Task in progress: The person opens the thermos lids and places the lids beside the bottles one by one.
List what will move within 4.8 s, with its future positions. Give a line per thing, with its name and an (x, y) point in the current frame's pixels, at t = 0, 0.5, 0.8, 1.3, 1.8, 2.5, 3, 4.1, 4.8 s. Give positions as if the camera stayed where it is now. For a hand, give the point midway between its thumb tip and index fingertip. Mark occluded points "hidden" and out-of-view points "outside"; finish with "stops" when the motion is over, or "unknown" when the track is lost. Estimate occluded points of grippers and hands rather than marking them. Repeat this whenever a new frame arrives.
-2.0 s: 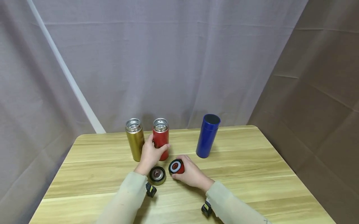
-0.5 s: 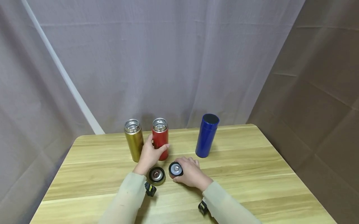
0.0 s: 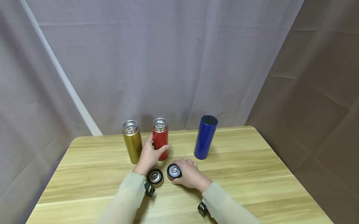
red thermos lid: (174, 172) (175, 174) (178, 178) stops
blue thermos bottle: (204, 142) (204, 142) (204, 142) (204, 142) (204, 142) (203, 142) (203, 145) (180, 171) (156, 169)
blue thermos lid: (209, 123) (209, 123) (209, 123) (209, 123) (209, 123) (208, 123) (204, 128) (192, 149) (189, 159)
left hand: (170, 139) (167, 143) (165, 152) (174, 160) (187, 153) (206, 143) (207, 142) (195, 163) (179, 164)
right hand: (179, 171) (179, 169) (187, 164) (202, 154) (216, 132) (216, 123) (210, 128) (199, 148) (191, 156)

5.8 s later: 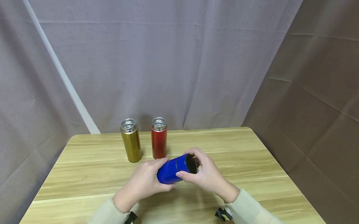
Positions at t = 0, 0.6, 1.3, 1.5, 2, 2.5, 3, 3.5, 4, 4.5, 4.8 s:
blue thermos bottle: (164, 173) (164, 176) (152, 170) (152, 171) (157, 172) (155, 173) (149, 172) (150, 173) (149, 176) (146, 173) (146, 168)
blue thermos lid: (187, 164) (186, 168) (180, 159) (181, 160) (181, 162) (179, 163) (179, 166) (179, 166) (178, 173) stops
left hand: (179, 173) (181, 177) (171, 165) (173, 166) (174, 170) (172, 170) (171, 169) (171, 171) (169, 173) (168, 171) (168, 168)
right hand: (186, 164) (186, 167) (186, 159) (187, 160) (187, 163) (185, 161) (185, 163) (183, 165) (182, 172) (181, 166) (181, 167)

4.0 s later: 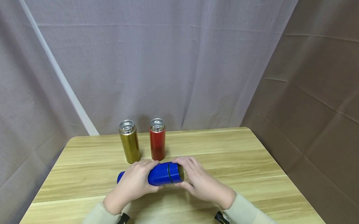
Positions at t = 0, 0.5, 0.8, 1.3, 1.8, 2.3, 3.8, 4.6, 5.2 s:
blue thermos bottle: (148, 177) (144, 174) (144, 169) (144, 172) (145, 176) (144, 170) (144, 175) (144, 175) (140, 174)
left hand: (168, 174) (166, 171) (166, 168) (166, 171) (166, 173) (166, 170) (166, 172) (165, 175) (159, 171)

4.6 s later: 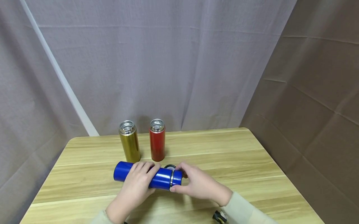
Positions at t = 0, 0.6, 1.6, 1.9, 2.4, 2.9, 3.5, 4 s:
blue thermos bottle: (144, 175) (140, 174) (157, 163) (162, 157) (172, 149) (179, 146) (183, 146) (186, 139)
blue thermos lid: (177, 179) (182, 175) (191, 172) (192, 173) (195, 174) (196, 175) (195, 173) (192, 170)
left hand: (165, 175) (159, 171) (166, 162) (174, 156) (186, 145) (189, 144) (191, 142) (195, 136)
right hand: (179, 178) (183, 174) (194, 171) (195, 171) (197, 173) (200, 173) (199, 171) (197, 171)

